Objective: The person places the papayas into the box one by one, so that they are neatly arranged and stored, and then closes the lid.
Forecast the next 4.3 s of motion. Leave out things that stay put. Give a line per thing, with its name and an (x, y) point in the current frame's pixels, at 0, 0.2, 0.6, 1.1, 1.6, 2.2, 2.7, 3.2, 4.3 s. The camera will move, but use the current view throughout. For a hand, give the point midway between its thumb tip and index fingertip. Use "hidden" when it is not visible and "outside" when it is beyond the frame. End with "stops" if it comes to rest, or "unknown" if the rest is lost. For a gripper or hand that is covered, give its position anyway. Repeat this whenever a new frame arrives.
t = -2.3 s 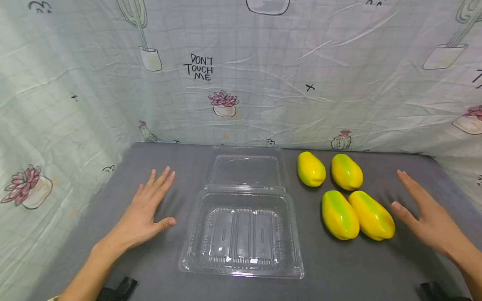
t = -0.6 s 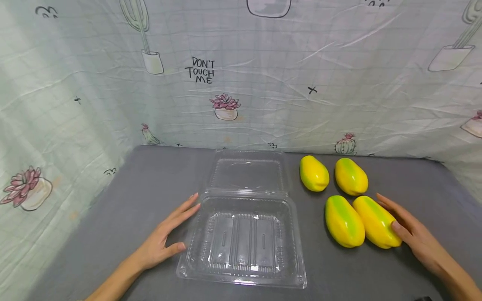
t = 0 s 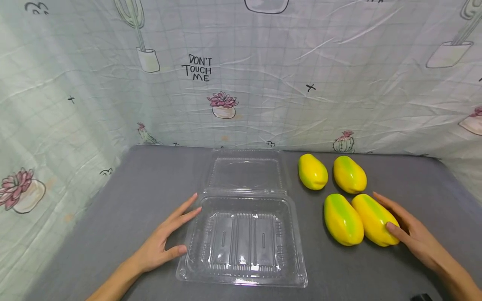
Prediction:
yellow-green papaya: (376, 220) (376, 220) (376, 220) (377, 221) (378, 221) (386, 215) (396, 202) (372, 187) (304, 184)
left hand: (191, 229) (192, 231) (192, 240) stops
right hand: (379, 208) (377, 209) (376, 210) (378, 210) (380, 210) (392, 206) (405, 194) (385, 181) (315, 183)

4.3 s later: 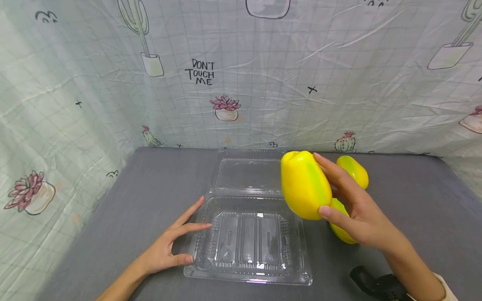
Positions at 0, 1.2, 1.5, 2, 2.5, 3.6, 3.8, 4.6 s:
yellow-green papaya: (306, 186) (248, 189) (243, 196) (229, 207) (228, 207) (228, 213) stops
right hand: (317, 185) (254, 192) (247, 200) (232, 208) (230, 211) (228, 218) stops

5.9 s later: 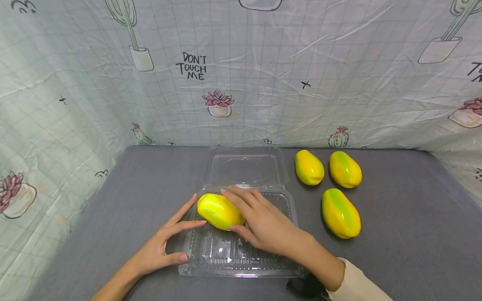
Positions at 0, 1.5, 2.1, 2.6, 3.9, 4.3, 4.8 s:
right hand: (226, 212) (324, 191) (341, 200) (338, 203) (338, 211) (340, 213) (339, 218)

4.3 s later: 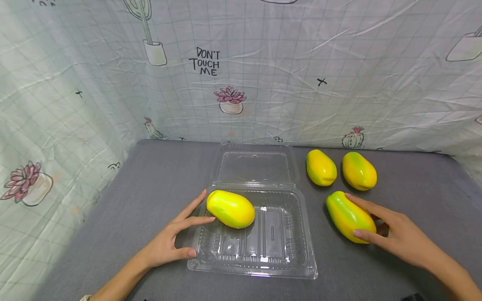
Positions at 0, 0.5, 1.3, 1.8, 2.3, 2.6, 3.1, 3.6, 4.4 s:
yellow-green papaya: (351, 217) (350, 219) (348, 220) (345, 220) (344, 221) (343, 219) (341, 214) (332, 202) (292, 190)
right hand: (353, 216) (352, 221) (352, 224) (349, 225) (347, 225) (347, 225) (345, 219) (337, 210) (298, 197)

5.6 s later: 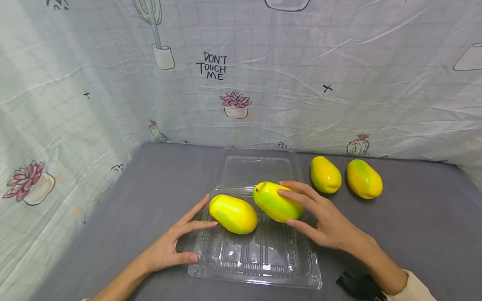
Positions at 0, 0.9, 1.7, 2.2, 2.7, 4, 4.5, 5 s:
yellow-green papaya: (279, 202) (275, 209) (275, 209) (276, 211) stops
right hand: (282, 208) (278, 216) (279, 215) (279, 214) (279, 217) (292, 202) (308, 189) (338, 185)

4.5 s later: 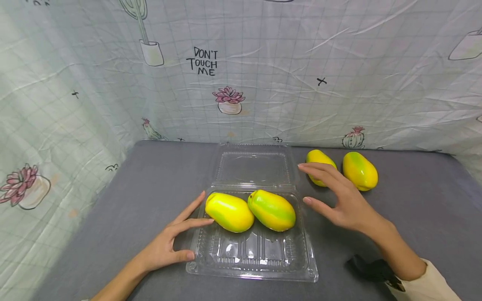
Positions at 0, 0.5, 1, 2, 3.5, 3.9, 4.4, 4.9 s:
right hand: (303, 186) (333, 180) (346, 172) (362, 163) (360, 165) (360, 165) (360, 167) (362, 160)

